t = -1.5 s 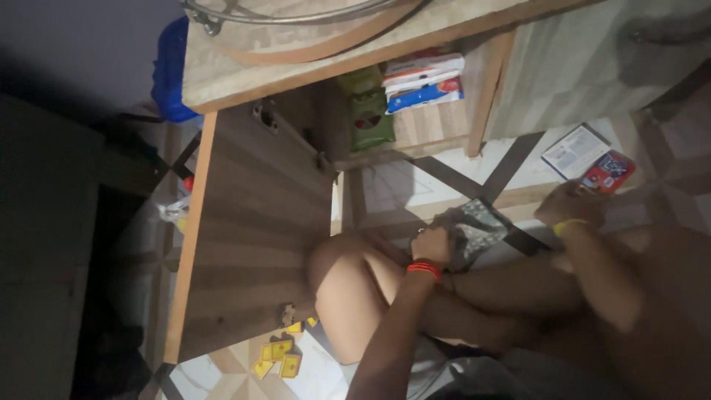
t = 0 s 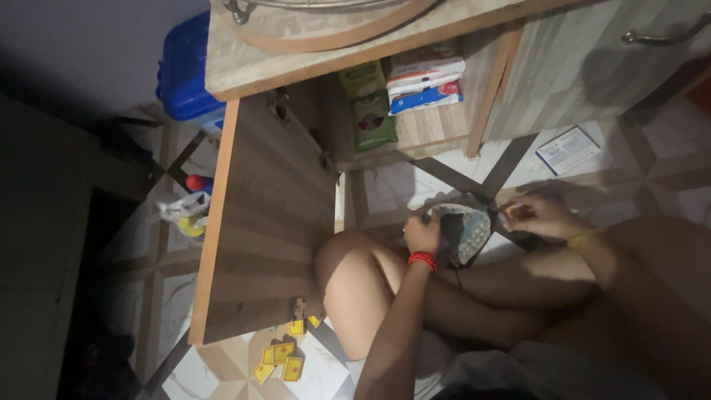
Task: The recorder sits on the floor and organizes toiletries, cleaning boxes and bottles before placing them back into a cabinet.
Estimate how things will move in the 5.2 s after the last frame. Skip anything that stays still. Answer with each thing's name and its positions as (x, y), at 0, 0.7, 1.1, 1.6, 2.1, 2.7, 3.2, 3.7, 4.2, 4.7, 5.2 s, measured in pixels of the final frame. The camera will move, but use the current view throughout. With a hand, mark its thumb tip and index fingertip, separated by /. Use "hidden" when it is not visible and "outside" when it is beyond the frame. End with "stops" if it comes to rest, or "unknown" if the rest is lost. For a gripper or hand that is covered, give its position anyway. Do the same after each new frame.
red wrapped soap bar: (511, 214) (502, 222) (506, 209) (512, 208) (509, 209) (509, 209) (517, 203) (538, 197) (545, 197) (548, 194) (535, 202)
grey checked cloth: (461, 229) (457, 229) (438, 229) (439, 231) (440, 227) (441, 227) (451, 233) (442, 225) (441, 203) (455, 204) (503, 210)
left hand: (437, 207)/(428, 204) (433, 217)/(426, 223) (400, 207)/(403, 207) (408, 208)/(407, 211) (413, 206)/(411, 212) (414, 207)/(413, 212) (421, 210)/(417, 215) (422, 190)/(434, 198) (427, 206)/(437, 208) (426, 203)/(431, 202) (497, 206)/(504, 224)
right hand: (508, 228)/(511, 207) (519, 240)/(516, 204) (495, 226)/(509, 195) (498, 229)/(516, 175) (560, 187)/(562, 180) (553, 186)/(554, 183) (504, 215)/(518, 192) (565, 167)/(520, 175) (577, 167)/(530, 173) (576, 172)/(544, 170) (552, 178)/(529, 180)

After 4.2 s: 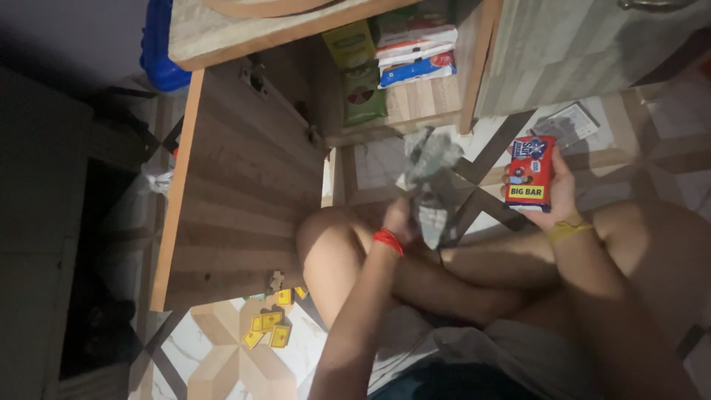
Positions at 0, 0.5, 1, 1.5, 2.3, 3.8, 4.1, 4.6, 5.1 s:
red wrapped soap bar: (530, 173) (534, 171) (521, 179) (510, 180) hidden (528, 197) (503, 190) (505, 188) (527, 189)
grey checked cloth: (429, 181) (443, 182) (483, 186) (459, 215) (522, 173) (429, 193) (424, 186) (426, 190) (411, 189)
left hand: (414, 184)/(425, 186) (413, 180)/(419, 180) (476, 182)/(485, 201) (420, 175)/(421, 173) (522, 196)/(518, 176) (377, 182)/(381, 180) (412, 201)/(395, 189) (402, 201)/(394, 199) (371, 178)/(375, 180)
right hand: (560, 142)/(514, 148) (559, 148)/(528, 146) (537, 154)/(514, 156) (526, 156)/(504, 159) (533, 175)/(520, 158) (542, 170)/(525, 172) (498, 176)/(499, 177) (494, 190)/(509, 184) (426, 220)/(446, 220)

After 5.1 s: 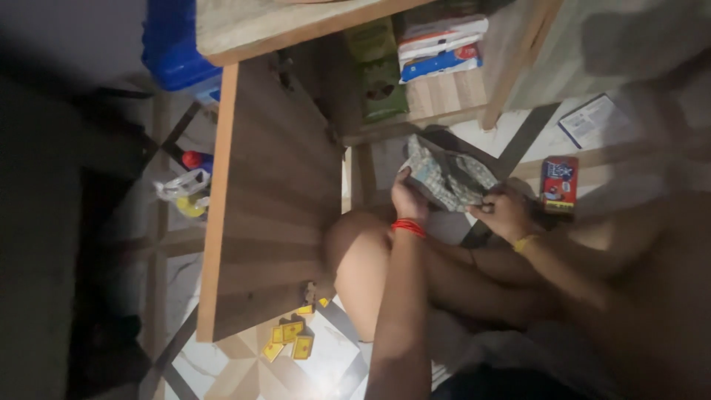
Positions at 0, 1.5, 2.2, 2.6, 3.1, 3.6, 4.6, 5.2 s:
grey checked cloth: (450, 178) (468, 182) (473, 181) (476, 175) (473, 181) (479, 183) (493, 142) (500, 135)
left hand: (407, 167)/(410, 169) (391, 158)/(408, 157) (450, 200)/(449, 189) (444, 195)/(444, 184) (427, 171)/(425, 170) (472, 147)/(483, 133) (413, 115)/(408, 119) (419, 137)/(418, 115)
right hand: (467, 211)/(486, 211) (526, 166)/(522, 155) (522, 208)/(518, 201) (539, 177)/(547, 169) (524, 189)/(518, 186) (526, 187)/(531, 171) (588, 103)/(585, 99) (589, 120)/(591, 92)

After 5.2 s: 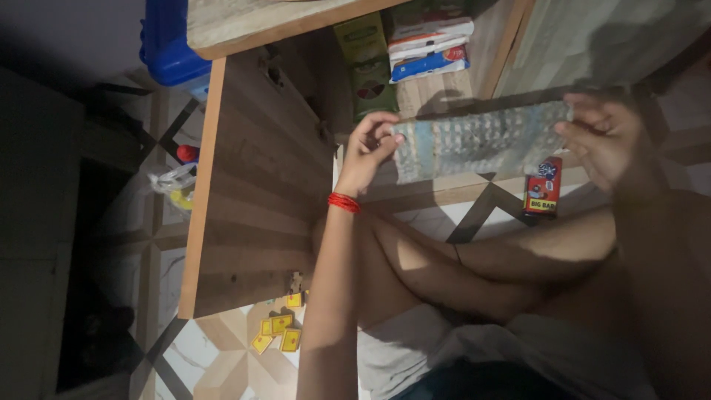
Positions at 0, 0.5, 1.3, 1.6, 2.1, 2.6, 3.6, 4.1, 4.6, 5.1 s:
grey checked cloth: (480, 141) (477, 147) (478, 165) (478, 166) (475, 162) (490, 160) (460, 203) (481, 184) (467, 176) (435, 147)
left hand: (401, 144)/(400, 122) (403, 145)/(404, 131) (442, 145)/(432, 137) (467, 145)/(455, 132) (445, 158)/(422, 128) (469, 159)/(466, 150) (448, 176)/(456, 179) (430, 169)/(450, 158) (426, 150)/(440, 149) (452, 153)/(440, 150)
right hand: (565, 127)/(566, 100) (557, 134)/(555, 115) (517, 133)/(523, 127) (472, 162)/(476, 137) (511, 148)/(508, 136) (517, 155)/(525, 118) (499, 172)/(468, 182) (509, 162)/(496, 161) (517, 175)/(479, 178) (489, 175)/(486, 157)

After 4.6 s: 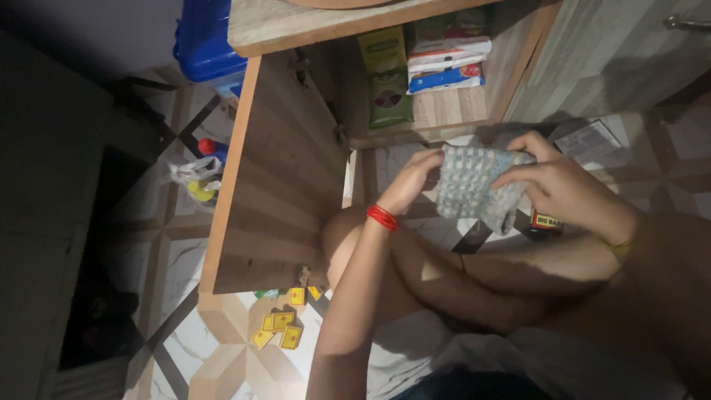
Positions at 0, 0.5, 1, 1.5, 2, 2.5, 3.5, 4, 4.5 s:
red wrapped soap bar: (545, 216) (545, 216) (545, 216) (545, 216) (435, 189) (454, 178) (378, 182) (402, 190) (388, 173)
grey checked cloth: (482, 186) (453, 154) (564, 170) (541, 195) (497, 190) (480, 192) (433, 203) (451, 171) (465, 212)
left hand: (443, 156)/(456, 157) (469, 161)/(457, 158) (448, 153)/(462, 166) (496, 198)/(498, 217) (418, 191)/(414, 186) (455, 184)/(462, 184) (396, 172)/(414, 169) (431, 177)/(431, 162) (413, 170)/(420, 179)
right hand: (533, 188)/(496, 187) (504, 186)/(502, 169) (577, 174)/(574, 166) (538, 213)/(545, 213) (479, 215)/(498, 175) (479, 201)/(469, 190) (434, 212)/(432, 204) (449, 183)/(443, 168) (492, 202)/(470, 198)

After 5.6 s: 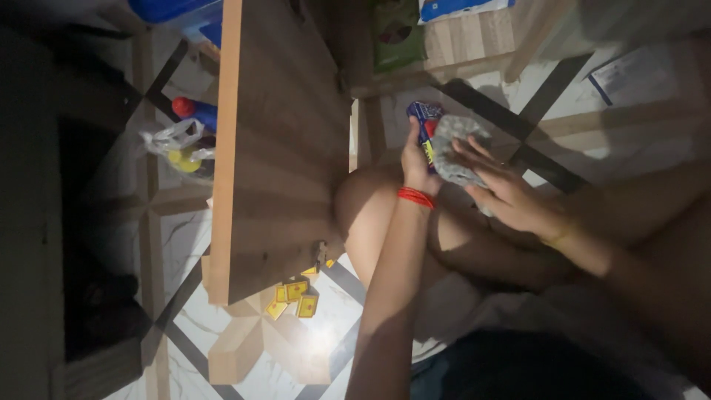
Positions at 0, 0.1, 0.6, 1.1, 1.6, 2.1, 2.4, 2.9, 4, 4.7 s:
red wrapped soap bar: (427, 133) (430, 134) (460, 144) (452, 148) (420, 147) (380, 50) (379, 29) hidden hidden hidden
grey checked cloth: (461, 151) (466, 158) (494, 110) (469, 111) (504, 154) (486, 157) (481, 152) (480, 146) (504, 131) (525, 106)
left hand: (413, 118)/(440, 115) (410, 118)/(425, 109) (437, 125)/(446, 117) (449, 119)/(455, 119) (424, 128)/(421, 131) (404, 66)/(379, 54) (361, 27)/(354, 20) (362, 23)/(358, 27) (393, 18)/outside (401, 19)/outside
right hand: (467, 189)/(453, 153) (468, 193)/(454, 162) (512, 101)/(487, 99) (468, 133)/(461, 129) (535, 136)/(511, 134) (507, 144)/(482, 144) (507, 138)/(477, 144) (509, 130)/(485, 135) (532, 111)/(500, 117) (560, 81)/(513, 88)

